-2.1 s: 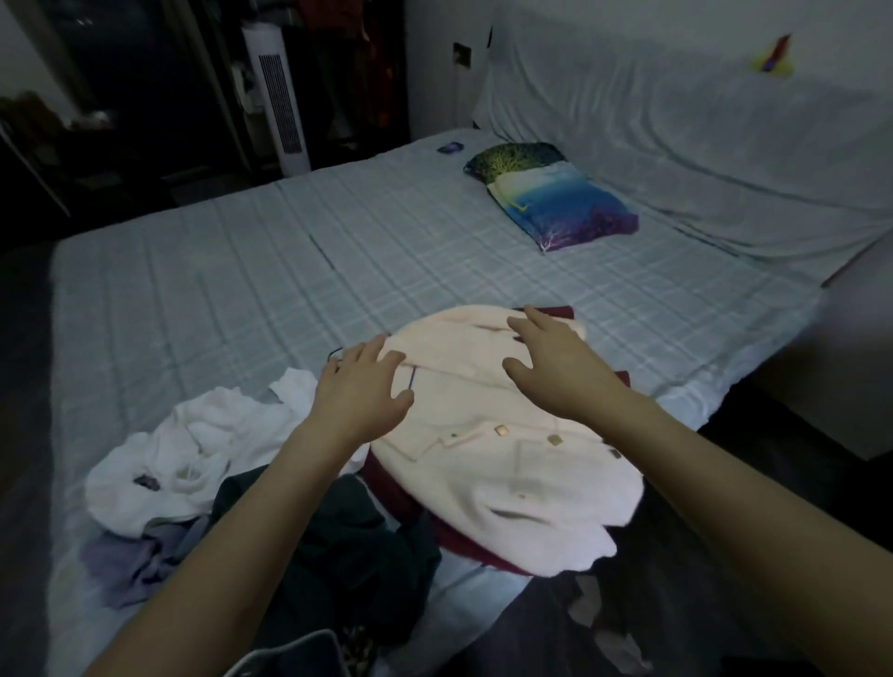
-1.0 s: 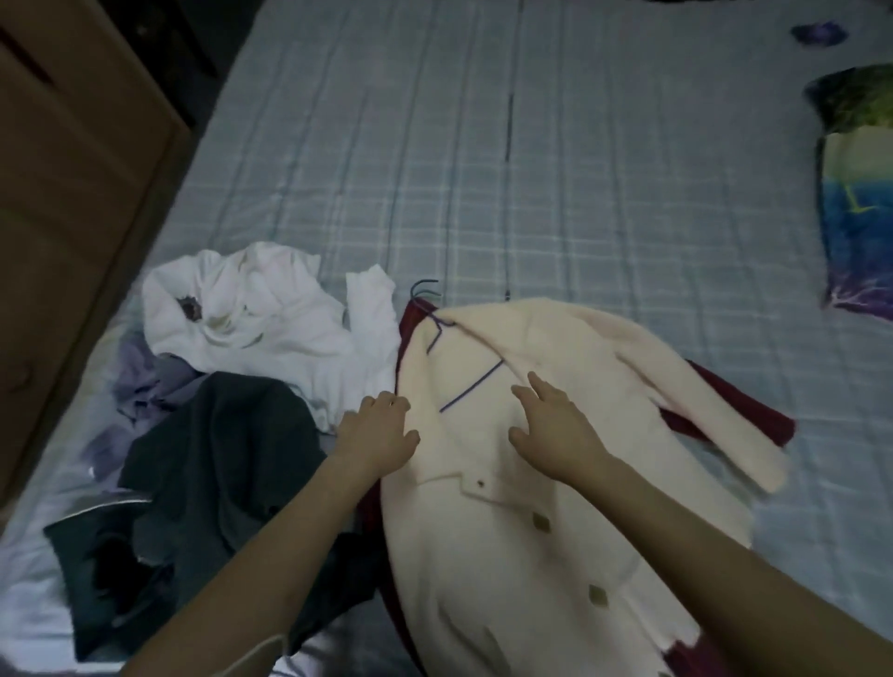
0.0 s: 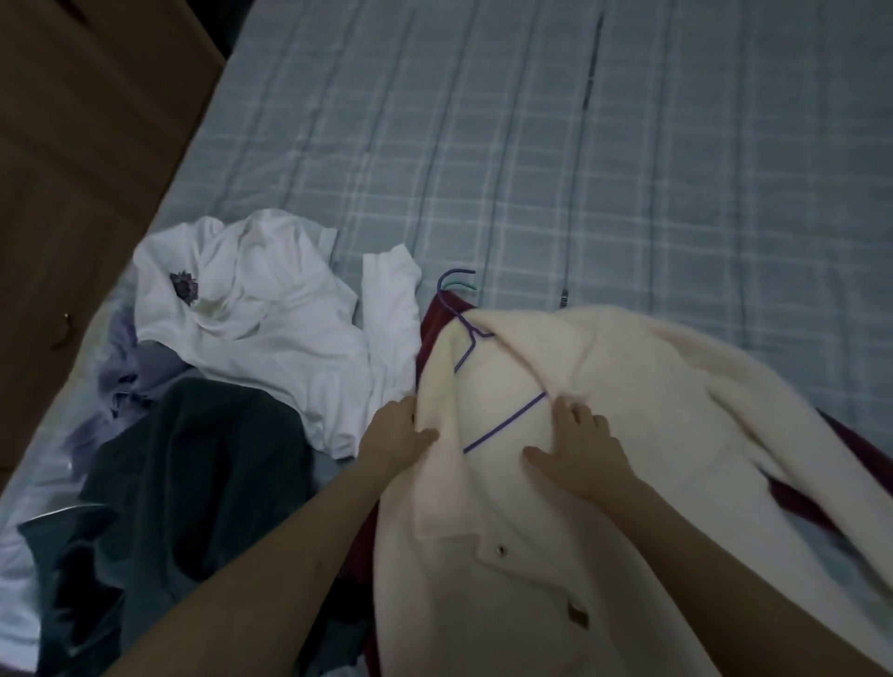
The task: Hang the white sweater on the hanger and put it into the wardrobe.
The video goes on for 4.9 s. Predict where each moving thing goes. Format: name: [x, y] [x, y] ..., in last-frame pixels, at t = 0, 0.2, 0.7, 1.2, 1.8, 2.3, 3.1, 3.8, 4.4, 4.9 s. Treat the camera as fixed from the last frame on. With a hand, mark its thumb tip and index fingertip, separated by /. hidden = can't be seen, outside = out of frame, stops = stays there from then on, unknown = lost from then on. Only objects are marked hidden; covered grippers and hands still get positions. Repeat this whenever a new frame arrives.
white sweater with purple hanger: [572, 523] [578, 520] [676, 582] outside outside hidden hidden hidden hidden hidden
left hand: [435, 431]/[418, 413] [451, 438]/[436, 419] [548, 639]/[578, 570] [558, 597]/[610, 538] unknown
right hand: [526, 445]/[562, 398] [524, 429]/[548, 405] [531, 511]/[601, 505] outside unknown

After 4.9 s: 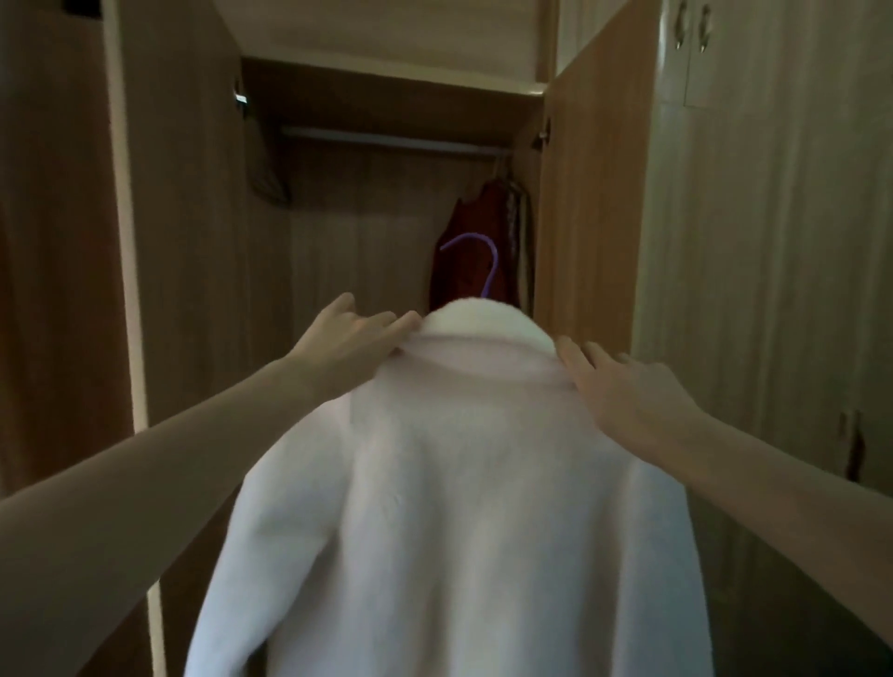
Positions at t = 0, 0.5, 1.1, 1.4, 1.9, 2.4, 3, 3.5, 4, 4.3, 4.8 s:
white sweater with purple hanger: [467, 510] [464, 420] [441, 383] [437, 346] [449, 322] [466, 289] [486, 252] [480, 255] [478, 278] stops
left hand: [380, 334]/[421, 309] [382, 309]/[414, 284] [391, 277]/[415, 260] [391, 248]/[404, 238] [407, 247]/[416, 234] [430, 227]/[429, 222] [457, 195]/[450, 186] [459, 217]/[456, 208] [454, 264]/[453, 250] [441, 292]/[438, 276] [405, 347]/[405, 325]
right hand: [582, 382]/[560, 331] [543, 319]/[526, 288] [501, 295]/[489, 279] [486, 265]/[477, 250] [480, 252]/[475, 245] [482, 223]/[474, 215] [485, 181]/[485, 175] [473, 185]/[474, 180] [463, 231]/[470, 207] [453, 278]/[460, 257] [436, 347]/[448, 331]

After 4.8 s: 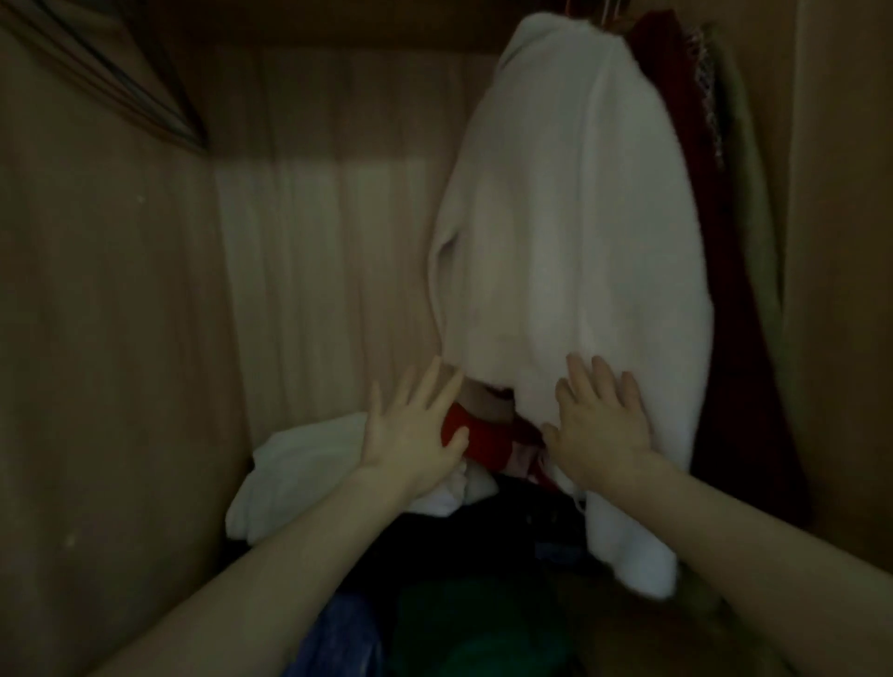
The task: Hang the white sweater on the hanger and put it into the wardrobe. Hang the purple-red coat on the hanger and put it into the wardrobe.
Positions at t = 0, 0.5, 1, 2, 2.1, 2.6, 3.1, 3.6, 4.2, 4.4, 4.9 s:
left hand: [467, 428]/[459, 368] outside/[494, 555] unknown
right hand: [541, 418]/[559, 371] outside/[686, 573] unknown

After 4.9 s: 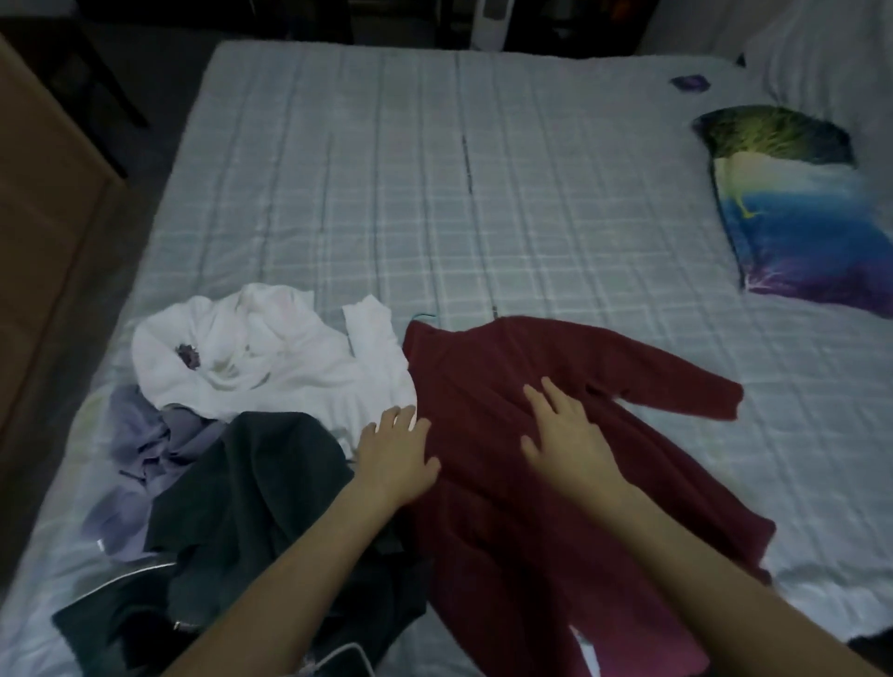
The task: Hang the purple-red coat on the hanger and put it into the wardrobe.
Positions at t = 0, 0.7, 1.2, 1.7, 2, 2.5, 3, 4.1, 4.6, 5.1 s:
purple-red coat with teal hanger: [558, 489] [558, 489] [541, 438] [590, 487] [622, 601] hidden hidden hidden hidden hidden
left hand: [437, 452]/[426, 416] [421, 433]/[393, 424] [449, 432]/[462, 409] [494, 479]/[485, 489] [515, 623]/[490, 628] unknown
right hand: [523, 437]/[529, 384] [484, 428]/[475, 385] [510, 388]/[499, 364] [557, 351]/[547, 337] [644, 502]/[584, 428] unknown

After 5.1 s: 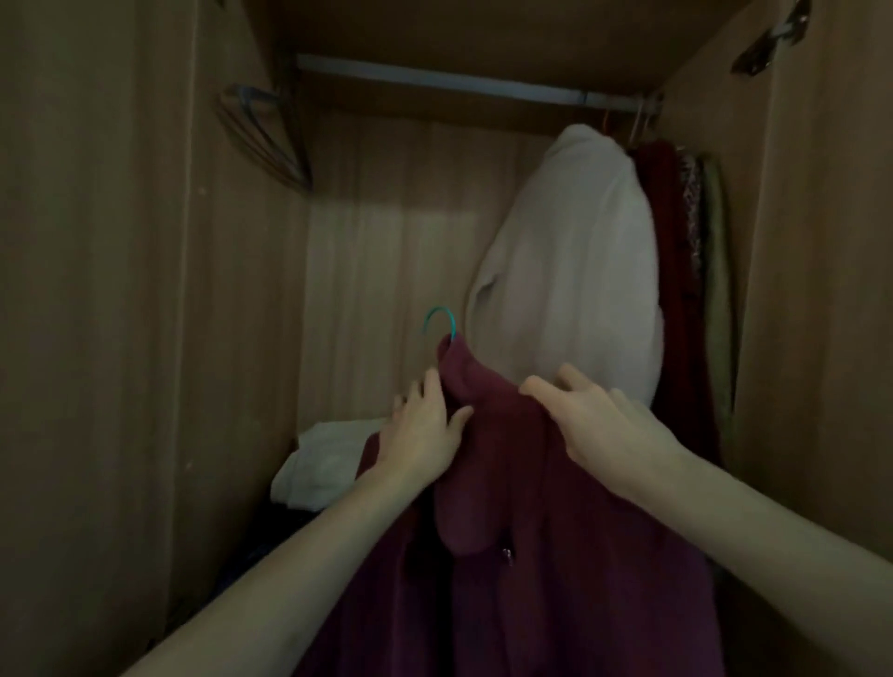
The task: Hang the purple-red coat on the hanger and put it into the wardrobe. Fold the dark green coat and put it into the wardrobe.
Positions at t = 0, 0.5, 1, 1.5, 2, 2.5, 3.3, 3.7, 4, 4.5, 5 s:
purple-red coat with teal hanger: [523, 558] [563, 387] [577, 297] [588, 265] [576, 294] [556, 326] [556, 326] [556, 326] [556, 326] hidden hidden
left hand: [465, 405]/[435, 376] [523, 249]/[541, 218] [563, 216]/[542, 190] [543, 209]/[545, 186] [556, 253]/[545, 217] [532, 356]/[529, 323] [494, 638]/[494, 561] outside unknown
right hand: [559, 413]/[522, 390] [607, 255]/[597, 246] [593, 166]/[588, 158] [567, 147]/[567, 145] [573, 201]/[584, 166] [547, 301]/[560, 272] [524, 659]/[552, 598] outside unknown

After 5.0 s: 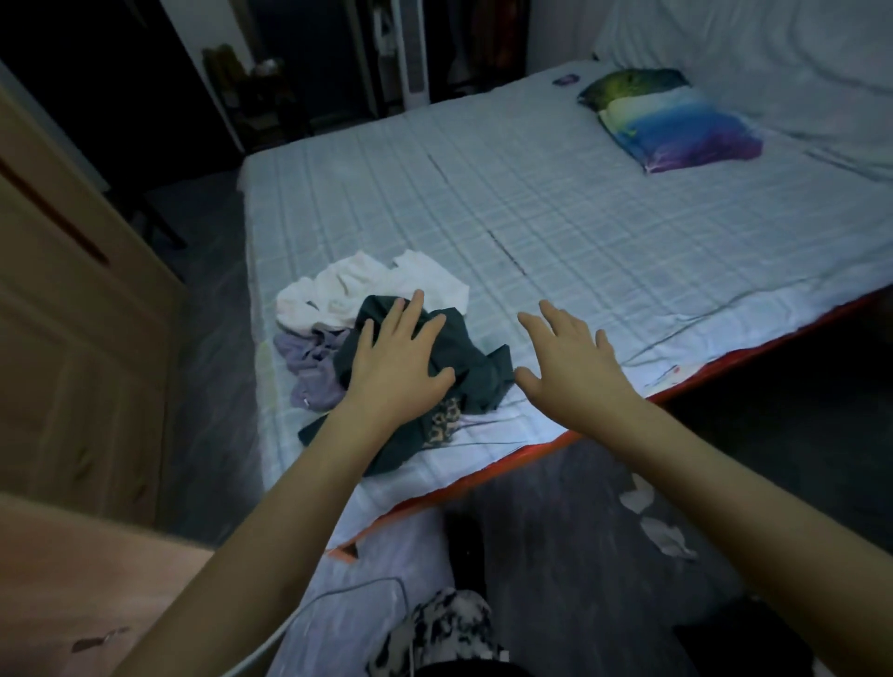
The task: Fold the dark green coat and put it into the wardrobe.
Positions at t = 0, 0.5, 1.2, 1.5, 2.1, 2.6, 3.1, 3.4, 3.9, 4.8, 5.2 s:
dark green coat with leopard-print patches: [433, 370] [433, 370] [433, 370] [415, 365] [448, 304] [557, 242] [607, 235] [636, 217] [646, 215] [614, 222] [575, 190]
left hand: [452, 363]/[443, 308] [423, 295]/[415, 280] [430, 340]/[401, 341] [427, 364]/[411, 349] [416, 292]/[423, 277] [521, 172]/[537, 158] [604, 163]/[618, 156] [628, 184]/[633, 206] [613, 159]/[617, 161] [562, 205]/[544, 213] [496, 166]/[484, 175]
right hand: [520, 366]/[524, 311] [479, 289]/[474, 258] [448, 331]/[439, 320] [464, 344]/[459, 338] [502, 264]/[502, 272] [621, 212]/[626, 219] [618, 207]/[610, 210] [644, 146]/[646, 148] [713, 192]/[667, 200] [673, 179]/[662, 179] [641, 97]/[637, 97]

